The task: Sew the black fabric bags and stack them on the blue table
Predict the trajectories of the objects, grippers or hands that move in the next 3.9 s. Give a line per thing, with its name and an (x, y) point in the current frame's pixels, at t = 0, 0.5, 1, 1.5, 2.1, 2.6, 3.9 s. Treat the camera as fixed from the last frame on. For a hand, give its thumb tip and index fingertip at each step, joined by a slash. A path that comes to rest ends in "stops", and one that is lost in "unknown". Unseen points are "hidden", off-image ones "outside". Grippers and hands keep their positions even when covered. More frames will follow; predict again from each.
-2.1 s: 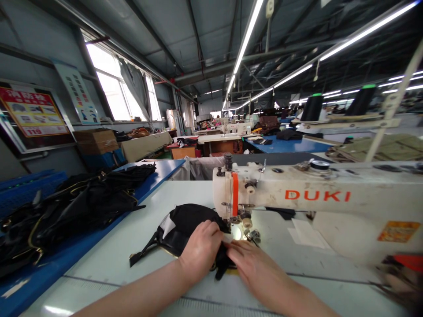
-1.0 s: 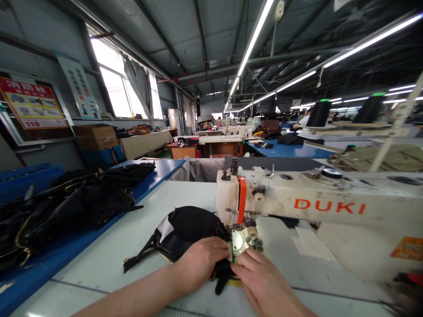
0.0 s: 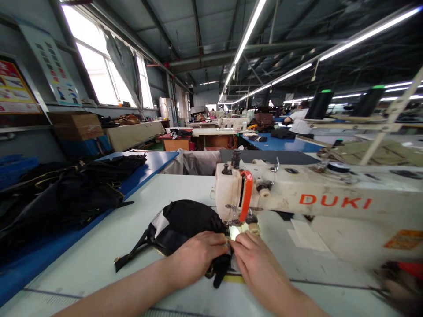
white fabric strip: (229, 240) (229, 237) (227, 244) (229, 238) (228, 237) (228, 240) (228, 231)
left hand: (224, 256)/(234, 256) (219, 252)/(234, 253) (218, 260)/(233, 261) (218, 251)/(234, 251) (218, 248)/(234, 250) (215, 248)/(231, 250) (218, 236)/(231, 235)

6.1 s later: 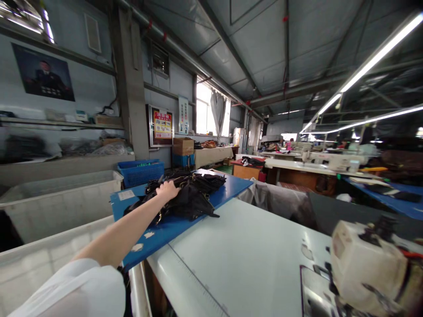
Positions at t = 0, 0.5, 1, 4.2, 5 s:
black fabric zipper bag: (177, 185) (177, 162) outside (253, 304) (268, 268)
left hand: (183, 184)/(180, 178) (166, 160)/(167, 162) unknown

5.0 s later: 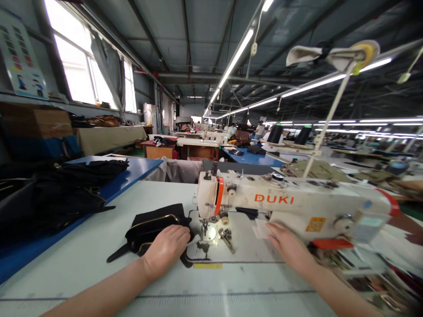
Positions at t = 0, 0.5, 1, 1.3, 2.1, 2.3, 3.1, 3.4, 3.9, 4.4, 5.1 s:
black fabric zipper bag: (157, 228) (159, 226) (159, 227) (159, 227) (160, 227) (164, 228) (173, 226) (173, 225) (173, 225) (173, 226) (175, 219)
white fabric strip: (262, 229) (262, 229) (261, 228) (260, 223) (194, 250) (198, 248) (202, 250) (202, 249) (202, 249) (200, 249) (205, 236)
left hand: (186, 240)/(189, 241) (180, 248)/(190, 245) (182, 250)/(192, 245) (186, 243)/(194, 244) (187, 243)/(195, 245) (190, 246)/(196, 251) (198, 254)/(201, 257) (198, 254)/(201, 257) (195, 251)/(199, 257) (191, 254)/(200, 257) (201, 241)/(206, 241)
right hand: (271, 235)/(264, 230) (272, 236)/(268, 239) (270, 229)/(265, 225) (270, 221)/(266, 222) (204, 250)/(196, 257) (213, 249)/(200, 253) (214, 255)/(204, 260) (214, 255)/(205, 260) (214, 255)/(206, 260) (208, 256)/(204, 262) (213, 243)/(207, 244)

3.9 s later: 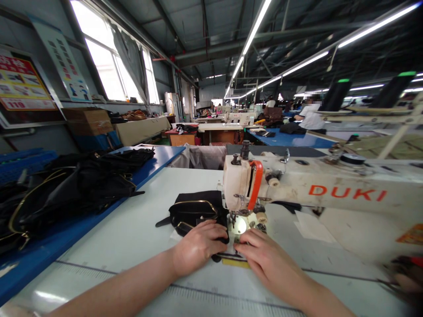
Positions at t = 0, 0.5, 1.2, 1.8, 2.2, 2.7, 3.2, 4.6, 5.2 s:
black fabric zipper bag: (198, 215) (198, 216) (200, 208) (201, 207) (200, 203) (199, 203) (188, 214) (41, 282) (141, 275)
white fabric strip: (232, 244) (229, 244) (234, 228) (234, 228) (233, 225) (233, 226) (223, 229) hidden hidden
left hand: (224, 246)/(228, 252) (219, 249)/(229, 254) (230, 235)/(235, 235) (228, 233)/(235, 233) (228, 225)/(235, 227) (227, 224)/(235, 227) (217, 239)/(225, 242) (133, 270)/(158, 258) (204, 260)/(212, 249)
right hand: (247, 253)/(237, 258) (240, 254)/(234, 260) (244, 238)/(237, 239) (245, 238)/(237, 238) (248, 238)/(238, 237) (250, 239)/(242, 241) (249, 244)/(236, 240) unknown

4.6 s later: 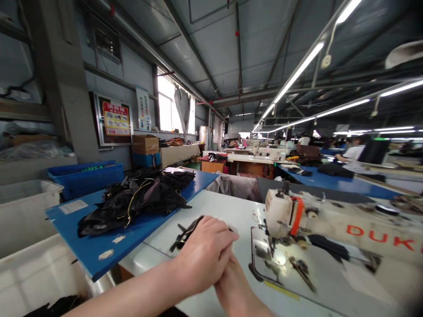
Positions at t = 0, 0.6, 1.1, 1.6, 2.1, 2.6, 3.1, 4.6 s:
black fabric zipper bag: (188, 236) (211, 263) (218, 263) (221, 261) (226, 254) (224, 253) (224, 253) (228, 252)
white fabric strip: hidden hidden hidden hidden (361, 277) (359, 276) (354, 271) (270, 254)
left hand: (229, 243)/(241, 241) (256, 267)/(262, 260) (258, 253)/(260, 257) (260, 255)/(257, 262) (266, 250)/(264, 257) (264, 250)/(262, 256) (263, 249)/(262, 256) (260, 238)/(259, 246)

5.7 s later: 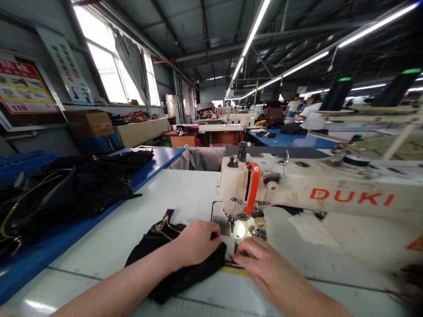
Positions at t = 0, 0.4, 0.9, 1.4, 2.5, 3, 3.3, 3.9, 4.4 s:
black fabric zipper bag: (172, 255) (172, 253) (173, 252) (174, 251) (172, 253) (169, 257) (172, 250) (176, 243) (178, 240)
white fabric strip: (227, 247) (227, 246) (228, 246) (229, 246) (228, 241) (230, 243) (232, 238) (233, 232) (233, 229)
left hand: (220, 238)/(219, 245) (220, 238)/(219, 245) (219, 233)/(219, 240) (219, 232)/(218, 238) (219, 233)/(220, 234) (222, 258)/(236, 253) (224, 254)/(236, 250) (226, 245)/(236, 243) (226, 242)/(237, 238)
right hand: (248, 265)/(231, 265) (247, 264)/(232, 266) (248, 266)/(232, 267) (248, 266)/(232, 267) (242, 254)/(232, 253) (242, 253)/(233, 255) (243, 246)/(234, 249) (243, 243)/(236, 246) (243, 240)/(236, 241)

